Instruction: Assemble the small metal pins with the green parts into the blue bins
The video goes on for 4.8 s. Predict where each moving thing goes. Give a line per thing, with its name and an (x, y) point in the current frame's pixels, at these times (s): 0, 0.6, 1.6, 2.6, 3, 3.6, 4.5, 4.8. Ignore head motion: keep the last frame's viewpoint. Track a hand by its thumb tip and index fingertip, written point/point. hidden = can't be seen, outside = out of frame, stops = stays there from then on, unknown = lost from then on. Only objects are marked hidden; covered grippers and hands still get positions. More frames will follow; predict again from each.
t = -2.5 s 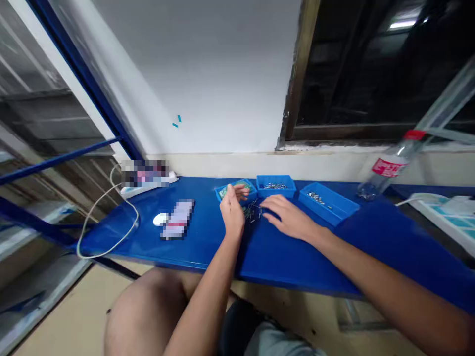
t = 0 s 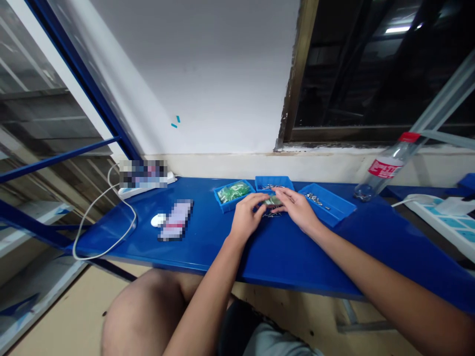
small green plastic packet: (272, 202) (269, 197) (270, 196) (269, 199) (271, 201) (244, 189) hidden hidden
left hand: (266, 206)/(272, 199) (267, 203)/(264, 195) (267, 202)/(262, 197) (264, 204)/(264, 197) (261, 203)/(269, 202) (239, 194)/(244, 182) (255, 200)/(259, 187) (264, 206)/(274, 199)
right hand: (277, 193)/(271, 191) (272, 202)/(271, 199) (273, 199)/(274, 197) (272, 203)/(273, 198) (280, 198)/(272, 197) (276, 197)/(273, 191) (268, 217)/(260, 218) (269, 217)/(264, 219)

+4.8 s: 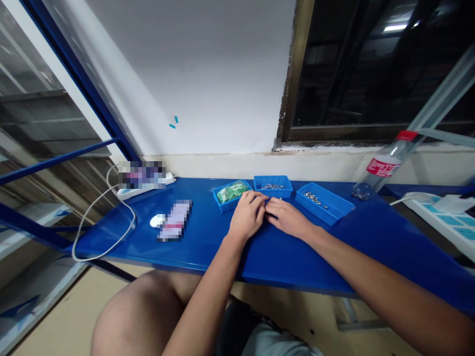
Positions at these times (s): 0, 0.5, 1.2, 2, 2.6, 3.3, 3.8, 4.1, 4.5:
left hand: (263, 206)/(273, 199) (264, 204)/(267, 191) (266, 208)/(258, 203) (270, 204)/(263, 189) (254, 197)/(248, 185) (258, 210)/(263, 201) (258, 211)/(268, 207) (262, 207)/(264, 199) (268, 202)/(268, 196)
right hand: (268, 216)/(263, 219) (273, 204)/(269, 203) (268, 204)/(267, 204) (268, 206)/(267, 207) (276, 188)/(275, 197) (272, 202)/(265, 201) (271, 205)/(265, 203) (270, 206)/(266, 204) (272, 203)/(268, 200)

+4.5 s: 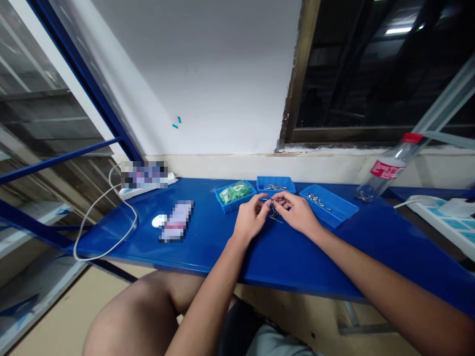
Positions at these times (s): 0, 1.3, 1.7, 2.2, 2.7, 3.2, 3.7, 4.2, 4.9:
left hand: (271, 203)/(271, 197) (268, 204)/(262, 196) (271, 203)/(264, 192) (268, 203)/(264, 193) (256, 206)/(260, 197) (272, 209)/(265, 203) (271, 212)/(268, 209) (267, 213)/(271, 213) (261, 205)/(266, 201)
right hand: (275, 204)/(271, 201) (273, 203)/(273, 211) (271, 208)/(269, 210) (274, 200)/(270, 204) (281, 189)/(281, 199) (278, 194)/(278, 203) (278, 199)/(276, 201) (274, 209)/(267, 209) (275, 208)/(269, 206)

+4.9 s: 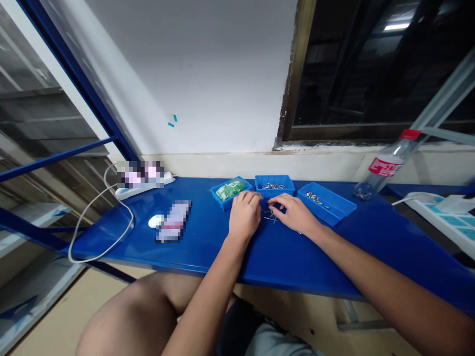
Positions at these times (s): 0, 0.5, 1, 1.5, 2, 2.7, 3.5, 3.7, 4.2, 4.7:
thin metal pin: hidden (294, 228) (294, 228) (294, 228) (295, 228) (296, 229) (265, 192) (262, 192) (266, 200) (268, 201)
left hand: (258, 204)/(264, 200) (250, 198)/(253, 186) (256, 194)/(261, 185) (255, 197)/(259, 187) (262, 198)/(267, 191) (292, 230)/(295, 231) (263, 199)/(267, 193) (256, 199)/(265, 191) (266, 206)/(266, 200) (269, 201)/(264, 188)
right hand: (272, 207)/(266, 205) (282, 196)/(277, 186) (286, 196)/(276, 187) (284, 198)/(275, 189) (268, 215)/(265, 215) (290, 184)/(285, 184) (284, 189)/(280, 188) (281, 191)/(278, 189) (271, 203)/(267, 199) (272, 204)/(267, 205)

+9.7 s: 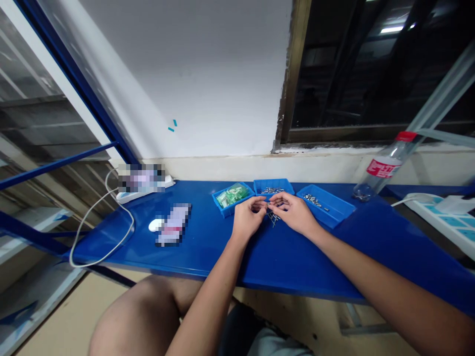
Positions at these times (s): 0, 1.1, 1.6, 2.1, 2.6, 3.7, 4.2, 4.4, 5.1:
small metal pin: hidden hidden hidden (276, 206) (269, 203) (267, 197) (267, 204) (267, 206) (266, 201)
left hand: (265, 208)/(267, 200) (273, 217)/(275, 215) (271, 216)/(274, 214) (271, 215)/(274, 213) (268, 205)/(273, 207) (266, 204)/(265, 196) (266, 207)/(267, 194) (268, 211)/(266, 191) (267, 202)/(262, 190)
right hand: (270, 206)/(271, 203) (302, 191)/(305, 193) (282, 211)/(274, 210) (281, 207)/(275, 207) (271, 207)/(270, 203) (275, 209)/(266, 200) (270, 209)/(267, 206) (270, 208)/(270, 210) (269, 208)/(268, 215)

